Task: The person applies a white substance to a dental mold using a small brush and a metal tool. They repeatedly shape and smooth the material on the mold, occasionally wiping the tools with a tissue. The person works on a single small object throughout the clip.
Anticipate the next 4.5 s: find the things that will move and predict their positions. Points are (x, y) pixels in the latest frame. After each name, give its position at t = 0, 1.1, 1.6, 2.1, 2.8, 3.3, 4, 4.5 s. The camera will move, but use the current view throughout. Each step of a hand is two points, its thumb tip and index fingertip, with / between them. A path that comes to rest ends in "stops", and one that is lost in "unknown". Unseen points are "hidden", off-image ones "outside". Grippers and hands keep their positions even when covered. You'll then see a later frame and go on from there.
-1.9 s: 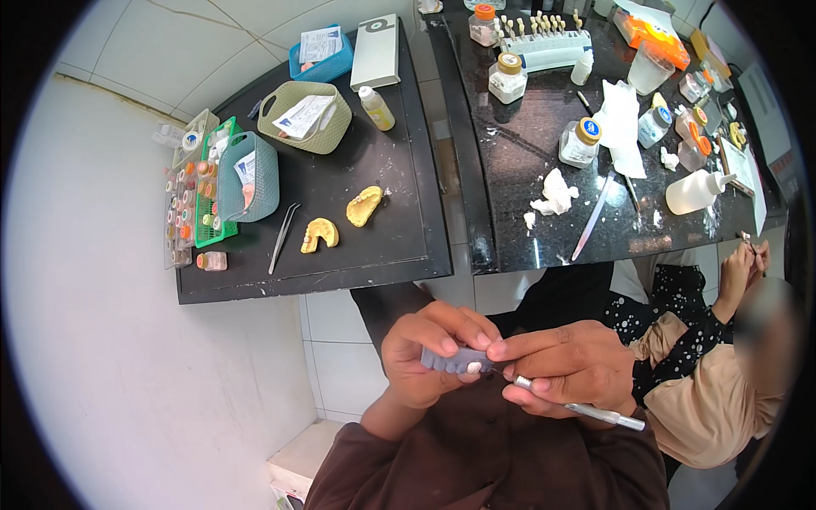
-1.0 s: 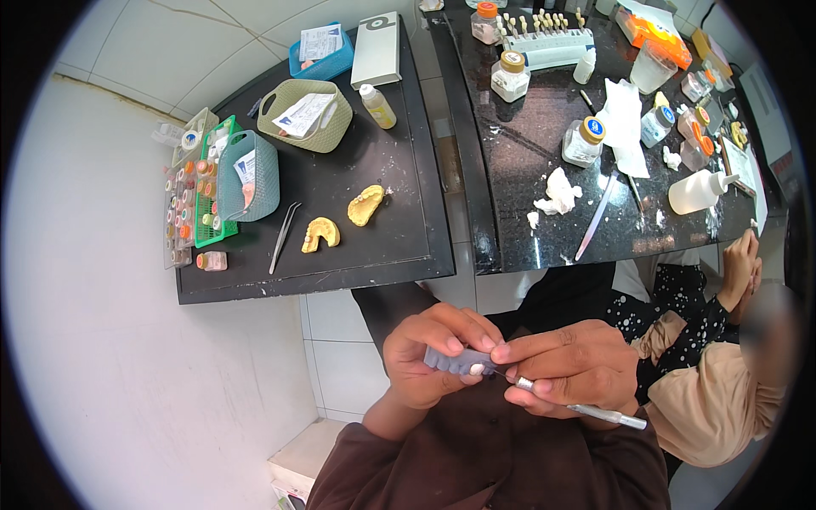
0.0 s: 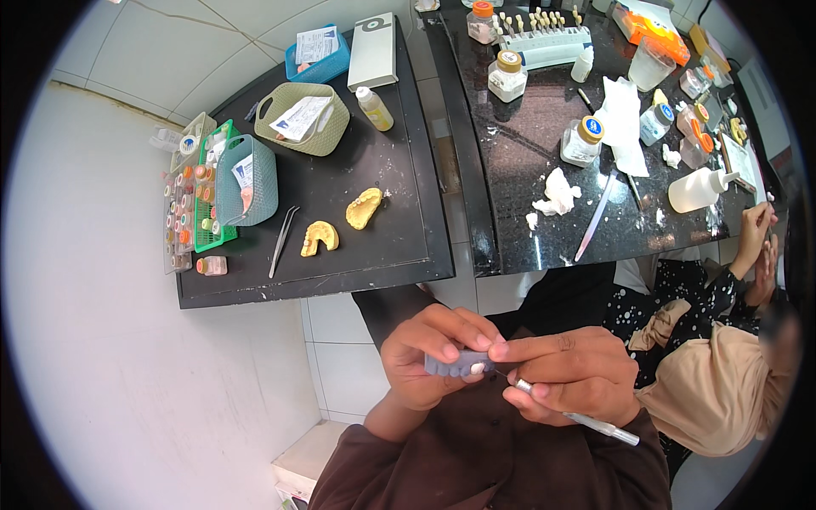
gray dental mold with white tooth: (460, 365) (471, 358) (466, 349) (458, 333) (462, 337) (465, 340) (462, 349) (463, 347)
metal carving tool: (570, 414) (571, 404) (581, 383) (571, 379) (568, 381) (559, 394) stops
left hand: (481, 376)/(451, 358) (456, 390)/(482, 290) (451, 375)/(470, 312) (474, 343)/(435, 329) (480, 350)/(439, 331) (480, 342)/(445, 338) (479, 351)/(441, 352) (480, 350)/(444, 353)
right hand: (507, 386)/(540, 388) (499, 397)/(539, 390) (518, 383)/(553, 368) (509, 361)/(546, 359) (507, 362)/(540, 358) (500, 363)/(534, 365) (498, 372)/(530, 372) (501, 371)/(538, 374)

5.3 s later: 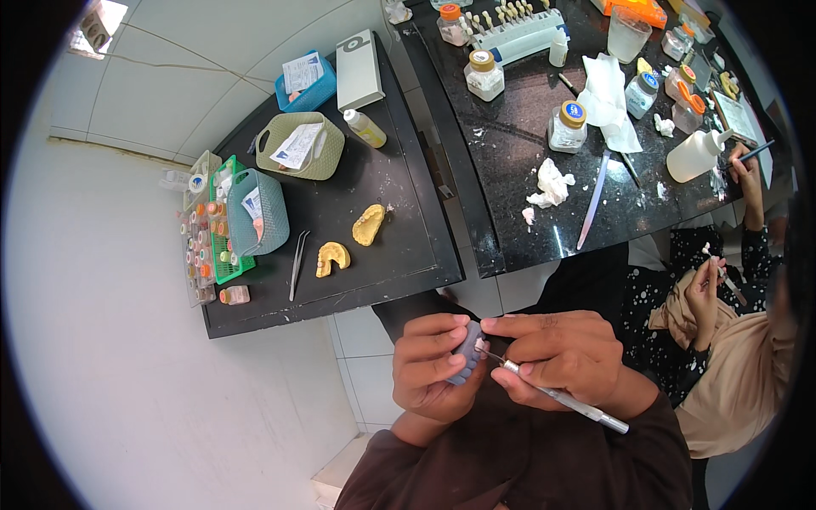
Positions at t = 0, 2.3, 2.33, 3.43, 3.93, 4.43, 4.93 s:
gray dental mold with white tooth: hidden (468, 347) (468, 347) (467, 394) (463, 341) (481, 323) (497, 346)
metal carving tool: (557, 394) (567, 383) (567, 383) (591, 411) (573, 362) (535, 358) (539, 365)
right hand: (492, 372)/(534, 370) (501, 373)/(533, 365) (501, 372)/(533, 365) (523, 413)/(566, 396) (519, 361)/(536, 352) (513, 341)/(508, 348) (517, 352)/(523, 368)

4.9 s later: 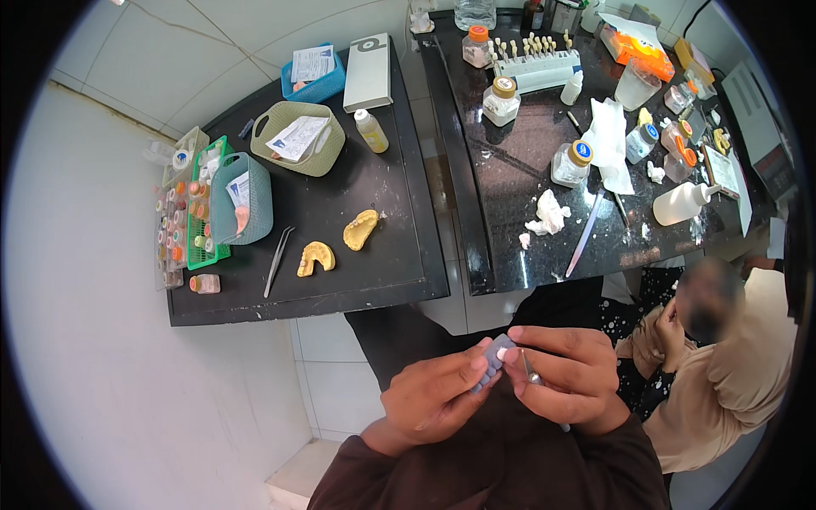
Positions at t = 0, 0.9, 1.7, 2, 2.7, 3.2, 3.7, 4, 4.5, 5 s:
gray dental mold with white tooth: (493, 361) (500, 380) (499, 381) (499, 381) (482, 349) (481, 341) (482, 348) (485, 351) (506, 342) (504, 332)
metal carving tool: (535, 380) (539, 408) (567, 390) (572, 386) (561, 371) (551, 376) (561, 369) (568, 375) (562, 388) (580, 396)
left hand: (491, 377)/(484, 355) (493, 402)/(489, 383) (487, 392)/(480, 394) (493, 390)/(484, 394) (488, 361)/(474, 335) (481, 348)/(474, 314) (491, 369)/(470, 314) (497, 373)/(469, 318) (488, 345)/(494, 277) (497, 350)/(497, 264)
right hand: (513, 368)/(523, 381) (520, 384)/(525, 410) (518, 383)/(551, 399) (510, 381)/(550, 381) (498, 367)/(539, 350) (496, 364)/(524, 357) (501, 367)/(533, 346) (505, 364)/(537, 346) (505, 366)/(543, 381) (547, 411)/(548, 387)

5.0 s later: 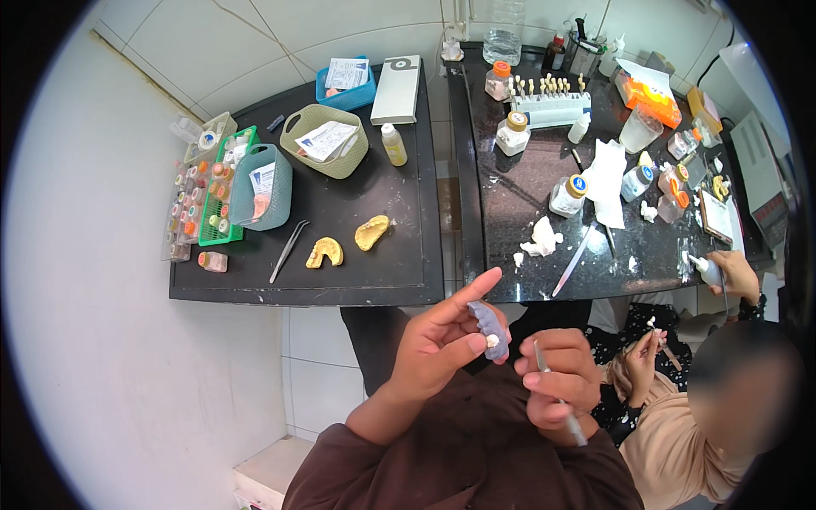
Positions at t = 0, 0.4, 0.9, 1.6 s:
gray dental mold with white tooth: (491, 329) (475, 346) (477, 357) (476, 358)
metal carving tool: (555, 393) (542, 399) (533, 415) (528, 415)
left hand: (483, 343)/(491, 270) (454, 347)/(502, 280) (447, 367)/(496, 312) (449, 366)/(496, 316)
right hand: (524, 403)/(526, 382) (501, 392)/(525, 387) (492, 404)/(519, 397) (490, 398)/(518, 399)

